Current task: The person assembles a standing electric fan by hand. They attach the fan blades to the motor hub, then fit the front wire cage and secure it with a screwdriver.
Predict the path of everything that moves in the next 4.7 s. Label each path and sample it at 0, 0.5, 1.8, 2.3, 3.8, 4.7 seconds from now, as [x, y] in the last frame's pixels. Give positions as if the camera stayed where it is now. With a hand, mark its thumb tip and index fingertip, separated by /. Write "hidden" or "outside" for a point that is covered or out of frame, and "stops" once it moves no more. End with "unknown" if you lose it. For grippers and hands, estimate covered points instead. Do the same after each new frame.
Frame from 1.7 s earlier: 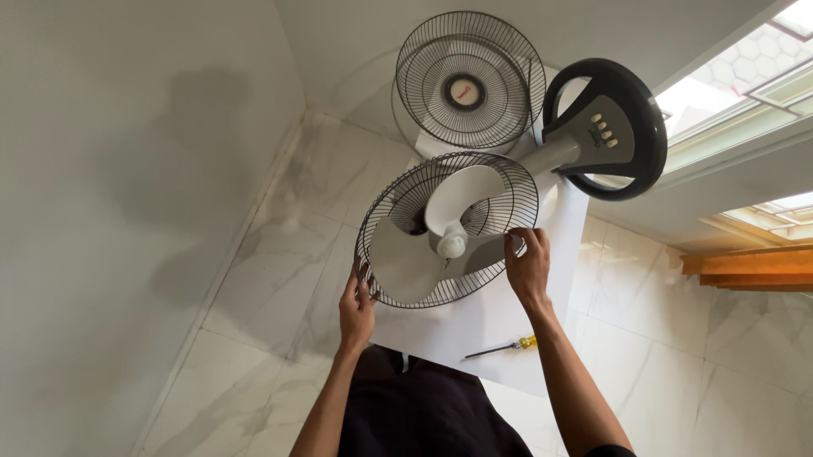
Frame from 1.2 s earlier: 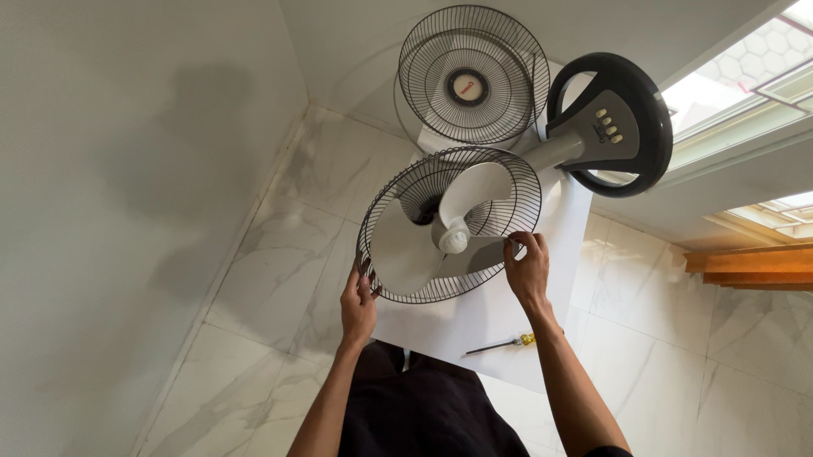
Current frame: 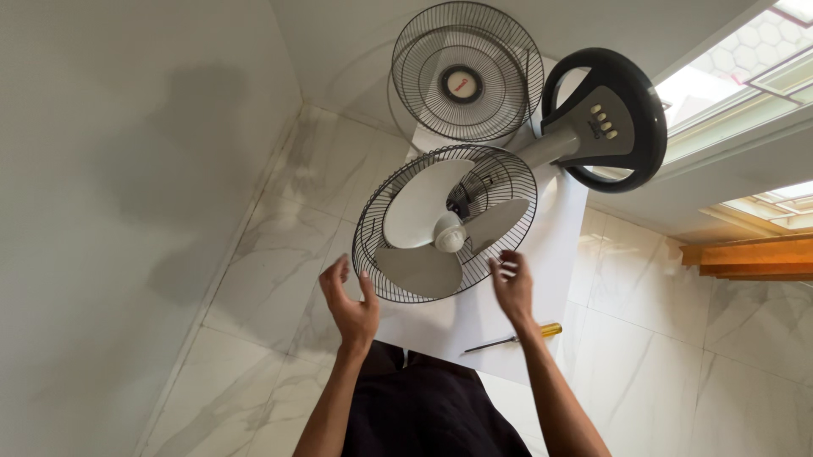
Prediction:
yellow-handled screwdriver: [512, 339] [512, 339] [512, 339] [508, 337] [482, 331] [482, 331]
left hand: [363, 274]/[344, 256] [390, 242]/[383, 228] [425, 327]/[418, 314] [465, 356]/[460, 335] [433, 340]/[417, 317] [241, 238]/[220, 211]
right hand: [490, 259]/[503, 253] [504, 234]/[524, 216] [522, 322]/[526, 303] [530, 338]/[527, 325] [515, 324]/[527, 299] [287, 217]/[302, 184]

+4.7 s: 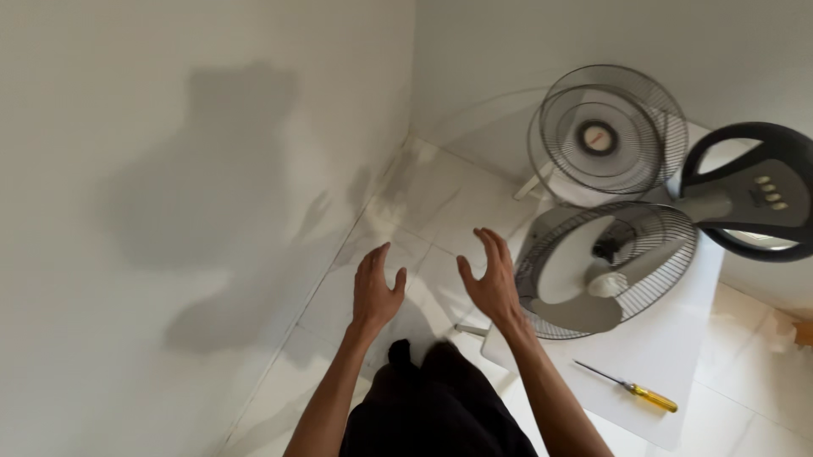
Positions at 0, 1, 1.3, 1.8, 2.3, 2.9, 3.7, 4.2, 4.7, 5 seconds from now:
front wire cage with red logo: [607, 132] [607, 132] [607, 132] [607, 132] [602, 147] [584, 109] [467, 143] [438, 233] [425, 298] [416, 349]
grey plastic rim ring: [594, 147] [594, 147] [594, 147] [594, 147] [590, 149] [562, 109] [423, 100] [309, 203] [339, 288] [317, 353]
left hand: [404, 271]/[386, 243] [444, 168]/[439, 153] [477, 159]/[473, 149] [508, 168]/[503, 160] [515, 170]/[518, 167] [493, 133]/[495, 132] [401, 148]/[401, 140] [346, 227]/[349, 218] [352, 299]/[355, 284] [347, 356]/[347, 339]
right hand: [459, 259]/[476, 230] [500, 156]/[528, 137] [516, 177]/[541, 158] [519, 184]/[545, 168] [530, 192]/[533, 174] [532, 153]/[529, 138] [486, 135]/[478, 133] [462, 228]/[454, 222] [449, 298]/[439, 289] [437, 345]/[427, 337]

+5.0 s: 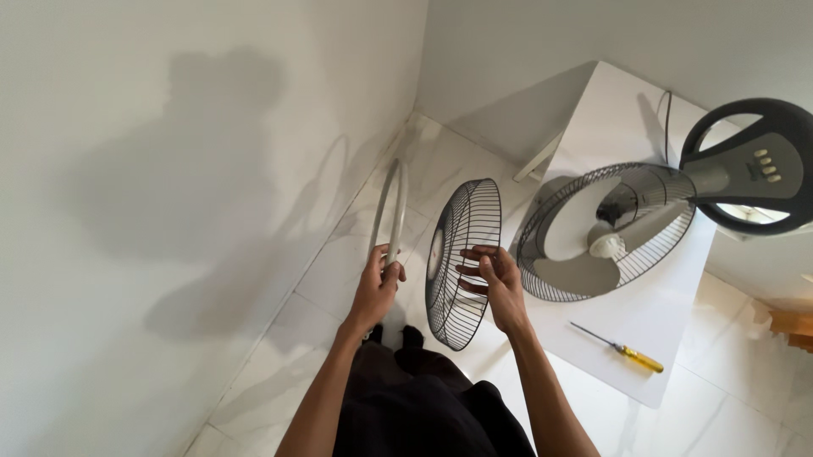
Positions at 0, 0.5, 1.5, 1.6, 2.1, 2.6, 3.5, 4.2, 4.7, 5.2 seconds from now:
front wire cage with red logo: [462, 263] [461, 333] outside outside outside outside outside outside outside outside
grey plastic rim ring: [387, 241] [376, 349] outside outside outside outside outside outside outside outside
left hand: [399, 264]/[398, 251] [381, 338]/[372, 333] outside outside outside [665, 427]/[671, 443] outside outside outside outside
right hand: [485, 256]/[474, 251] [528, 331]/[505, 330] outside outside outside outside outside outside outside outside

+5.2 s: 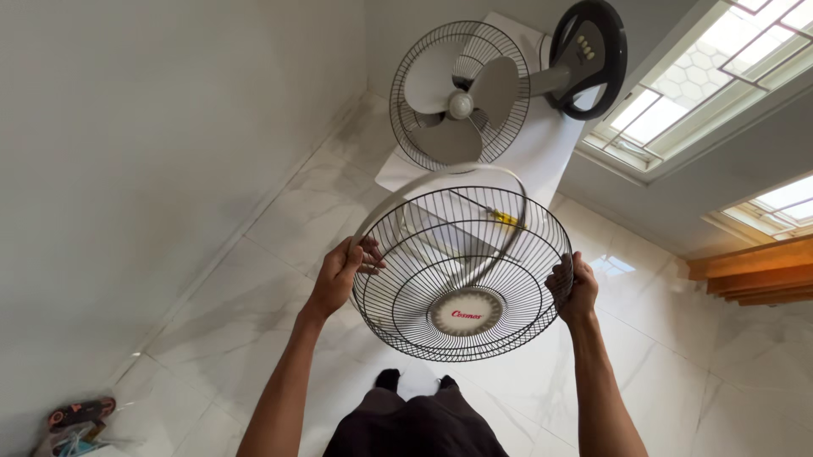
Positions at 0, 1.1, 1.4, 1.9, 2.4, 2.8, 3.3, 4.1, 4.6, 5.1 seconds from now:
front wire cage with red logo: [462, 277] [457, 289] [451, 289] [442, 285] [426, 288] [421, 299] [426, 293] [435, 275] [424, 241] [392, 224]
grey plastic rim ring: [440, 239] [446, 254] [445, 248] [427, 241] [414, 244] [415, 256] [426, 273] [432, 259] [422, 219] [433, 191]
left hand: [359, 245]/[375, 246] [368, 245]/[381, 246] [371, 248]/[383, 253] [373, 256]/[370, 268] [364, 266]/[360, 277] [350, 269]/[348, 278] [338, 259]/[339, 272] [379, 252]/[369, 219] [377, 196]/[372, 213] [360, 188]/[356, 200]
right hand: [582, 253]/[570, 269] [558, 244]/[563, 272] [551, 244]/[556, 271] [536, 239]/[533, 257] [520, 232]/[520, 213] [508, 244]/[499, 222] [530, 247]/[522, 266] [519, 223]/[519, 247] [504, 196]/[504, 218] [469, 164]/[471, 181]

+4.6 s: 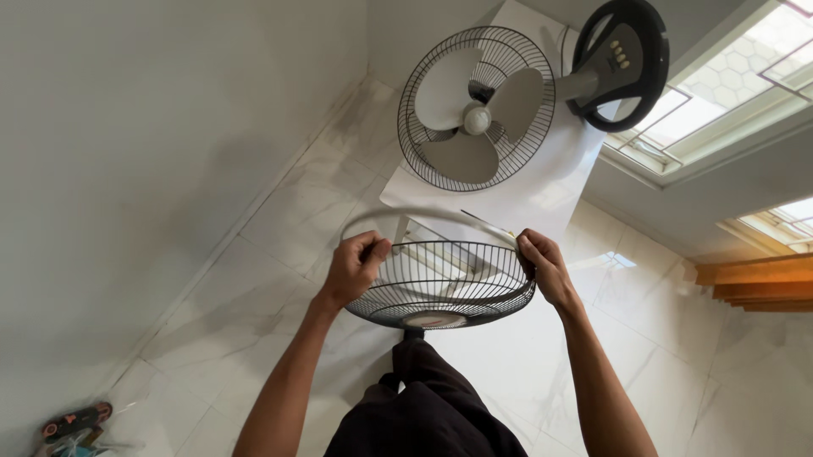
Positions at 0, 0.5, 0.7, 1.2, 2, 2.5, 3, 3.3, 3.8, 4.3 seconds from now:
front wire cage with red logo: [440, 287] [406, 272] [395, 271] [361, 277] [372, 271] [419, 276] [449, 293] [451, 284] [434, 269] [451, 281]
grey plastic rim ring: [436, 255] [448, 228] [431, 237] [401, 240] [414, 241] [425, 242] [443, 251] [438, 249] [455, 249] [447, 247]
left hand: [390, 242]/[384, 259] [370, 231]/[366, 243] [373, 233]/[371, 221] [361, 242]/[361, 231] [339, 234]/[339, 205] [387, 241]/[385, 215] [407, 249]/[402, 233] [398, 239]/[393, 229] [384, 229]/[379, 204] [405, 241]/[402, 208]
right hand: [525, 236]/[524, 258] [489, 201]/[489, 218] [459, 212]/[459, 219] [394, 236]/[400, 230] [490, 230]/[488, 232] [476, 249]/[479, 239] [504, 270]/[503, 266] [534, 258]/[515, 263] [533, 245]/[534, 260] [507, 236]/[500, 240]

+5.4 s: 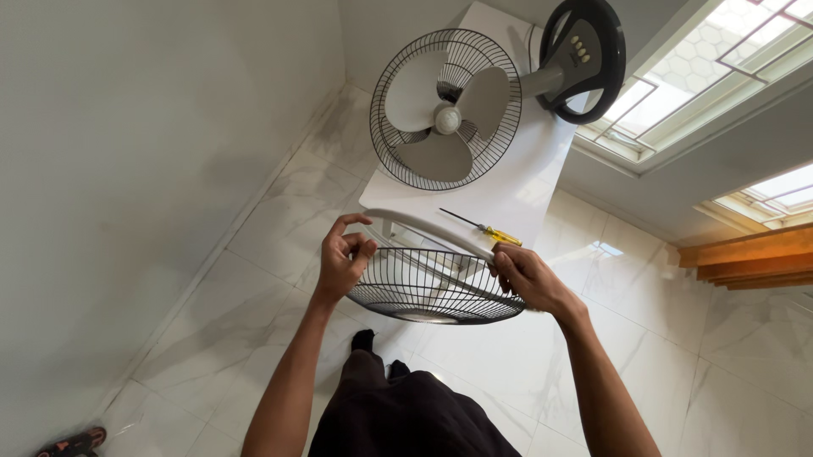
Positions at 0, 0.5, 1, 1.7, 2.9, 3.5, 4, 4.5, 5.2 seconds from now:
front wire cage with red logo: [432, 287] [445, 272] [435, 260] [445, 214] [418, 211] [429, 203] [430, 204] [422, 204] [420, 206]
grey plastic rim ring: [441, 254] [465, 226] [457, 218] [445, 203] [419, 208] [430, 204] [433, 202] [425, 197] [424, 198]
left hand: [376, 241]/[370, 223] [356, 219]/[355, 204] [352, 207]/[372, 202] [327, 189]/[344, 207] [311, 192]/[318, 212] [315, 184]/[323, 206] [317, 191]/[337, 206] [303, 192]/[328, 207] [299, 193]/[325, 206]
right hand: [496, 253]/[499, 276] [502, 232]/[510, 251] [543, 194]/[543, 220] [558, 172]/[550, 191] [530, 177]/[509, 190] [548, 165]/[533, 189] [546, 165]/[535, 190] [541, 168]/[526, 193] [538, 169]/[525, 195]

